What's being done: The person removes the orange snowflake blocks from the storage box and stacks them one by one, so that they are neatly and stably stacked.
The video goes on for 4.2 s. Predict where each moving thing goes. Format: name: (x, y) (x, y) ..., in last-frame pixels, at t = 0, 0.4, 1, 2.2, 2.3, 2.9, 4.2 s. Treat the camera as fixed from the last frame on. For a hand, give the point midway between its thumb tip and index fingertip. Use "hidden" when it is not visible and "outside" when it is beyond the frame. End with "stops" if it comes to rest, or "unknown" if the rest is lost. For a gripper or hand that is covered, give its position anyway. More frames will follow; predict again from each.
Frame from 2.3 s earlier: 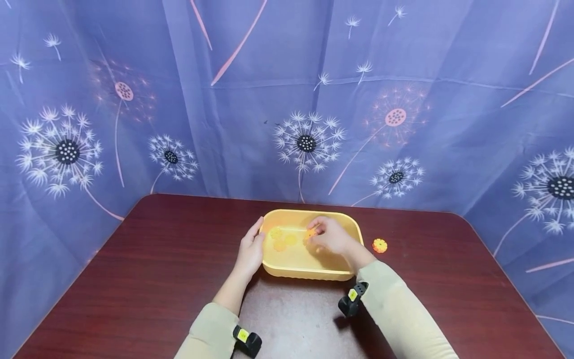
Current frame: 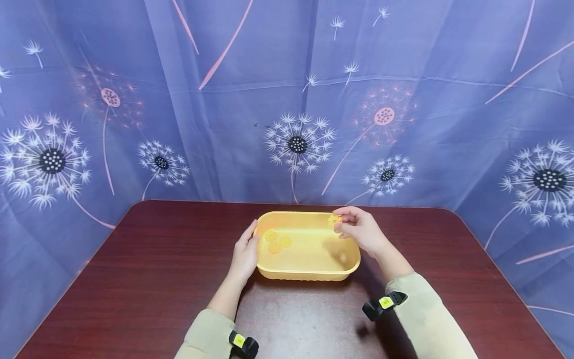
orange snowflake block: (335, 220) (344, 220) (360, 222) (376, 233) (377, 234) (376, 238) (374, 239)
right hand: (337, 220) (347, 219) (363, 221) (384, 233) (384, 234) stops

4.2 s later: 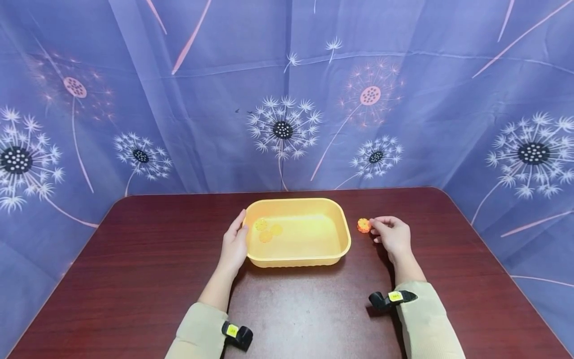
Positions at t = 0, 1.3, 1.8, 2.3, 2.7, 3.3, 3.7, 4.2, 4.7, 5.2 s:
right hand: (375, 221) (337, 204) (309, 211) (289, 218) (278, 221) (276, 229) (278, 233) (282, 231) (283, 227) (282, 223)

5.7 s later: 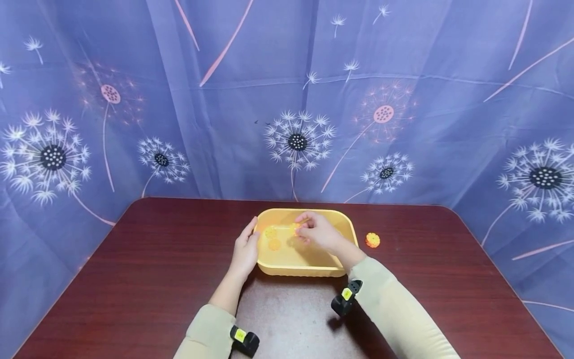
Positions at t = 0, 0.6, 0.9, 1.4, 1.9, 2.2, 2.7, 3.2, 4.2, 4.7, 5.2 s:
orange snowflake block: (297, 227) (305, 225) (310, 222) (320, 219) (338, 215) (349, 216) (370, 218) (377, 227) (378, 233) (373, 235) (373, 236)
right hand: (298, 228) (310, 223) (315, 221) (326, 217) (342, 214) (354, 214) (375, 216) (381, 223) (384, 231) stops

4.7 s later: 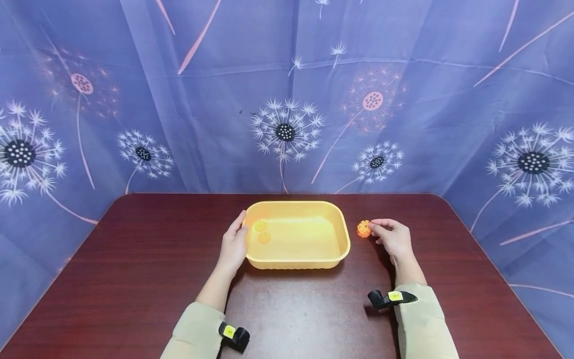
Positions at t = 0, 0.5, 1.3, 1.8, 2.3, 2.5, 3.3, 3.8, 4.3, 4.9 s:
right hand: (373, 223) (373, 224) (375, 217) (362, 215) (347, 207) (339, 208) (299, 218) (282, 222) (267, 225) (268, 230)

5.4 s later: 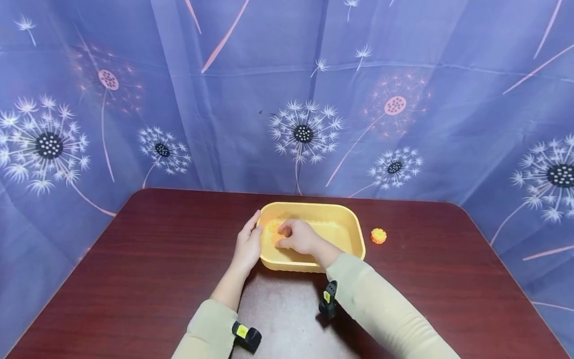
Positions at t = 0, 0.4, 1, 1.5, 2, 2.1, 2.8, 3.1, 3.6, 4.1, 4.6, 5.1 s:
orange snowflake block: (278, 239) (279, 239) (280, 240) (280, 239) (280, 236) (281, 235) (292, 228) (299, 225) (314, 220) (328, 216) (344, 211) (357, 212)
right hand: (280, 239) (280, 242) (283, 242) (285, 239) (285, 232) (285, 232) (297, 227) (305, 224) (320, 219) (334, 215) (351, 210) (363, 210)

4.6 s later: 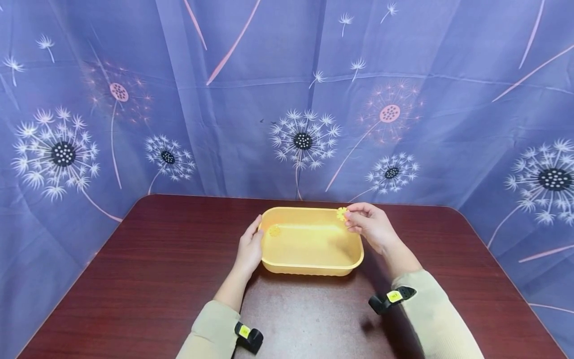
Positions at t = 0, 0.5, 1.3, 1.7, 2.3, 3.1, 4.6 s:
orange snowflake block: (343, 214) (355, 215) (375, 220) (376, 226) (379, 232) (379, 235) (378, 237)
right hand: (349, 213) (361, 213) (381, 220) (382, 225) (387, 229) (387, 232) (376, 216)

